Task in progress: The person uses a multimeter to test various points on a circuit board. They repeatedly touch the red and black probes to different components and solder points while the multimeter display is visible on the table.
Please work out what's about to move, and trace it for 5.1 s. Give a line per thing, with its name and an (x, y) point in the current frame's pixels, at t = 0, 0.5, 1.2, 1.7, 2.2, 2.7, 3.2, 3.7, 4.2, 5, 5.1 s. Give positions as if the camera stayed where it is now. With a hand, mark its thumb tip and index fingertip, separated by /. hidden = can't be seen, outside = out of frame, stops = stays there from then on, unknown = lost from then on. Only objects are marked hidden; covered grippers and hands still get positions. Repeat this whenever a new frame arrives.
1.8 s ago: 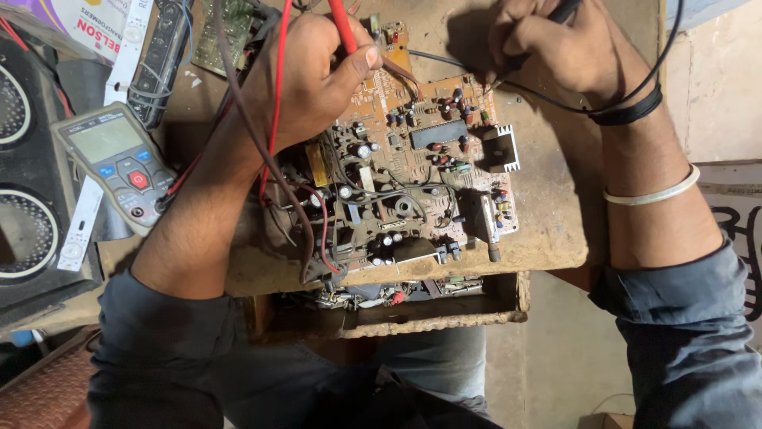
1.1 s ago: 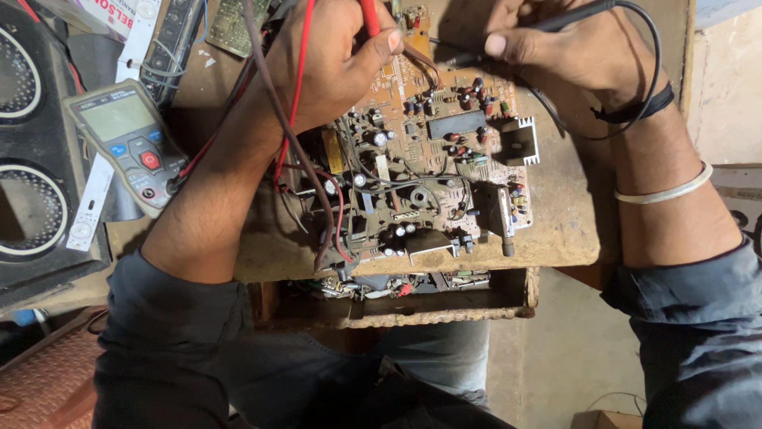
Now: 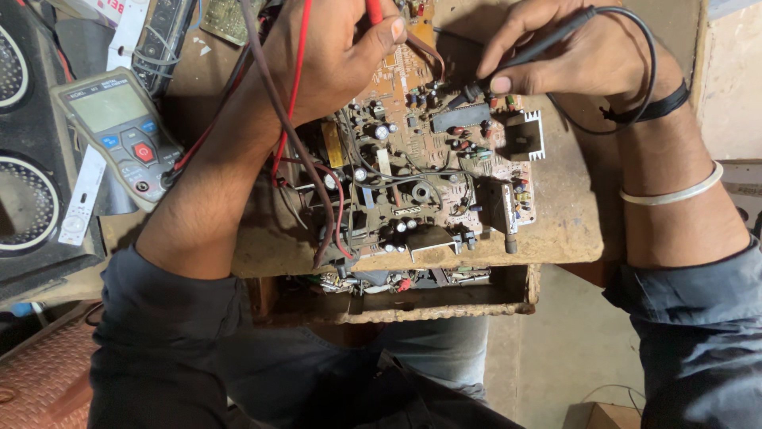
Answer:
red multimeter probe: (375, 14) (374, 13) outside outside (373, 4) outside outside (360, 0) outside outside outside
black multimeter probe: (530, 52) (516, 52) (506, 68) (505, 63) (506, 49) (555, 4) (520, 24) (546, 11) outside (508, 39) (501, 41)
left hand: (393, 28)/(374, 30) (390, 29)/(378, 30) (392, 30)/(372, 23) (388, 32)/(374, 24) (385, 34)/(368, 29) (391, 30)/(378, 29) (389, 29)/(376, 25) (388, 34)/(374, 29) (389, 35)/(378, 33) (364, 11)/(364, 20) (368, 10)/(369, 17)
right hand: (499, 86)/(487, 71) (490, 78)/(482, 69) (483, 86)/(480, 78) (467, 84)/(458, 81) (473, 60)/(462, 67) outside/(509, 37) (486, 29)/(474, 58) outside/(521, 37) outside (466, 94)/(471, 66) (465, 92)/(470, 71)

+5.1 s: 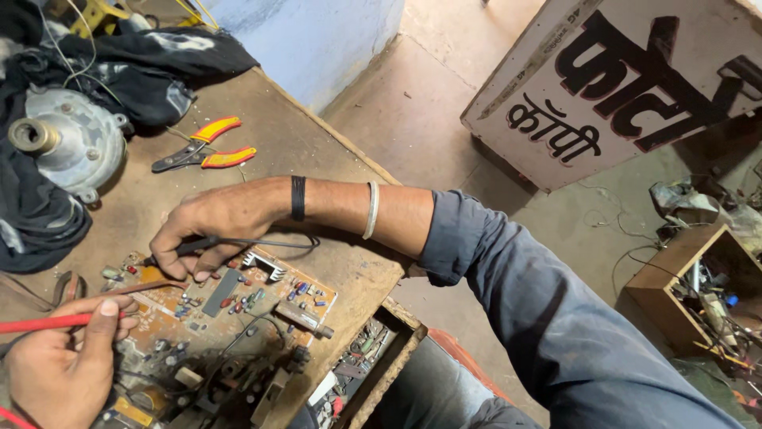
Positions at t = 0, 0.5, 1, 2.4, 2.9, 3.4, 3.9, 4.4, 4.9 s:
red multimeter probe: (65, 321) (57, 334) (61, 331) (112, 310) (106, 306) (110, 310) (134, 312) (135, 312) (125, 326)
black multimeter probe: (186, 248) (170, 260) (178, 256) (177, 252) (189, 243) (182, 249) (192, 252) (194, 249) (186, 258)
left hand: (110, 304)/(122, 300) (97, 322)/(107, 319) (104, 313)/(117, 312) (128, 305)/(122, 295) (127, 297)/(118, 293) (130, 303)/(114, 291) (156, 310)/(149, 286) (166, 309)/(160, 280) (158, 318)/(157, 289)
right hand: (200, 286)/(188, 276) (184, 287)/(168, 287) (195, 289)/(176, 287) (161, 284)/(163, 282) (170, 285)/(172, 277) (172, 288)/(172, 277) (178, 294)/(182, 279) (182, 291)/(182, 278) (177, 296)/(167, 283)

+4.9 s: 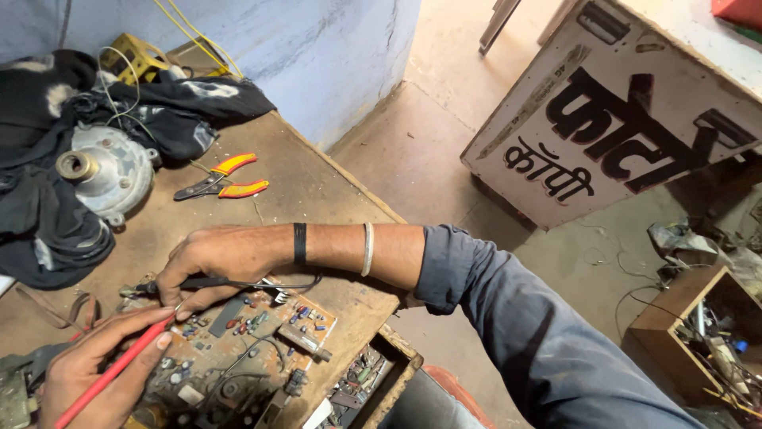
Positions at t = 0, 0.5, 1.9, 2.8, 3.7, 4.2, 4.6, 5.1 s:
red multimeter probe: (137, 348) (149, 338) (146, 337) (147, 331) (146, 344) (145, 340) (146, 342) (140, 346)
right hand: (184, 321)/(175, 308) (192, 311)/(180, 301) (193, 308)/(185, 300) (197, 305)/(188, 297) (192, 315)/(185, 303) (193, 310)/(188, 300) (193, 313)/(183, 303) (189, 316)/(181, 306)

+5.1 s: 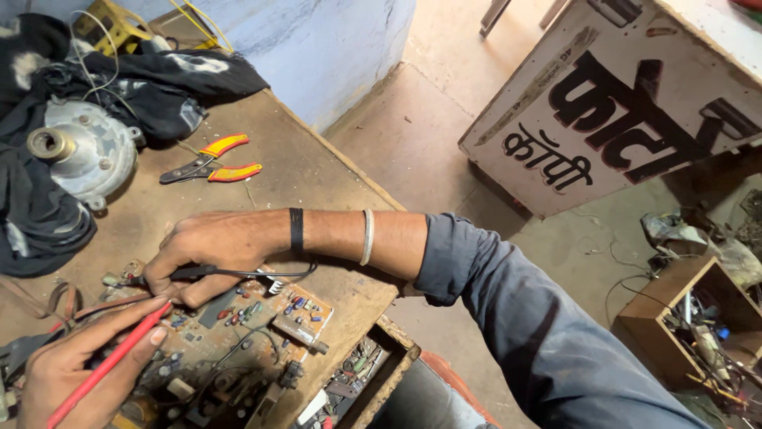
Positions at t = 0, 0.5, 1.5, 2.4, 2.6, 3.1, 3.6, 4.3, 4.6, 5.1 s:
red multimeter probe: (135, 337) (146, 334) (144, 340) (136, 338) (130, 335) (79, 360) (86, 354) (104, 359) (110, 352) (107, 345)
black multimeter probe: (186, 273) (193, 272) (188, 276) (186, 269) (184, 265) (163, 235) (202, 233) (214, 223) (211, 232) (205, 233)
left hand: (165, 337)/(161, 304) (171, 332)/(166, 297) (170, 335)/(162, 301) (166, 332)/(153, 298) (155, 330)/(145, 295) (98, 332)/(93, 322) (111, 333)/(105, 329) (137, 344)/(133, 342) (147, 342)/(132, 339) (137, 336)/(122, 336)
right hand: (187, 308)/(178, 297) (194, 307)/(184, 294) (189, 306)/(186, 298) (175, 309)/(170, 298) (166, 303)/(164, 294) (127, 246)/(127, 244) (174, 247)/(179, 253) (197, 241)/(200, 249) (195, 250)/(196, 253) (189, 249)/(186, 255)

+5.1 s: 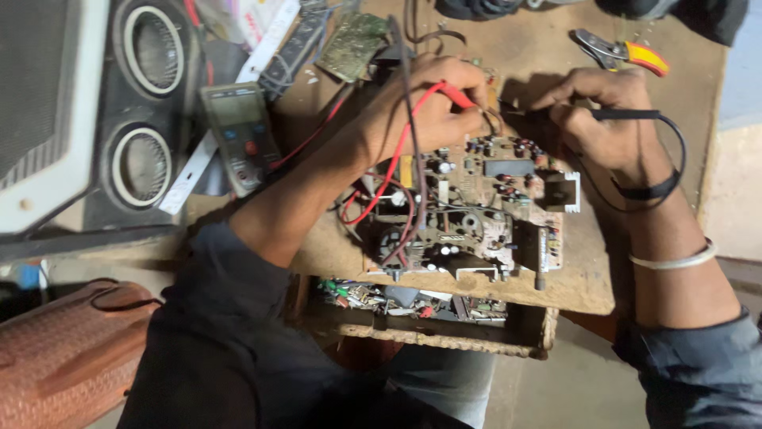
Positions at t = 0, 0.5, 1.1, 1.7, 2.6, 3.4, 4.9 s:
red multimeter probe: (458, 97) (455, 102) (455, 102) (454, 105) (456, 105) (459, 105) (476, 105)
left hand: (478, 117)/(471, 103) (473, 118)/(475, 113) (474, 118)/(475, 113) (474, 121)/(475, 114) (476, 123)/(475, 115) (484, 123)/(486, 115) (504, 123)/(509, 113)
right hand: (565, 109)/(547, 107) (563, 114)/(549, 110) (563, 113)/(548, 113) (563, 116)/(549, 114) (567, 117)/(552, 116) (550, 127)/(530, 119) (564, 134)/(543, 123)

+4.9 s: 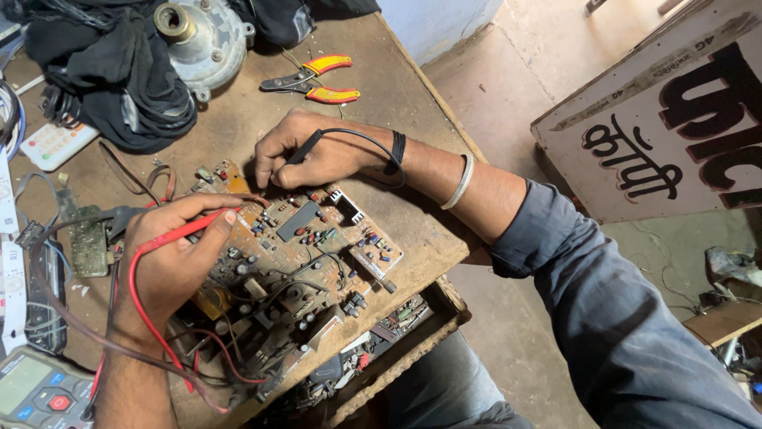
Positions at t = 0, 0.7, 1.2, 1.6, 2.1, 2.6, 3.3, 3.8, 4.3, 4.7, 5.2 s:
black multimeter probe: (300, 154) (297, 152) (297, 164) (302, 154) (312, 138) (319, 118) (316, 110) (320, 110) (315, 111) (317, 108) (321, 108)
left hand: (231, 216)/(233, 202) (231, 212)/(232, 200) (228, 229)/(226, 218) (224, 227)/(220, 221) (224, 230)/(224, 221) (218, 227)/(222, 214) (235, 213)/(234, 201) (236, 216)/(237, 201) (236, 215)/(237, 201) (226, 219)/(230, 205) (222, 222)/(227, 210)
right hand: (282, 182)/(264, 187) (280, 179)/(261, 183) (278, 182)/(262, 190) (286, 168)/(277, 183) (300, 129)/(301, 142) (314, 115)/(314, 119) (289, 137)/(308, 130) (289, 122)/(308, 124) (286, 123)/(303, 126) (293, 123)/(305, 128) (292, 115)/(308, 132)

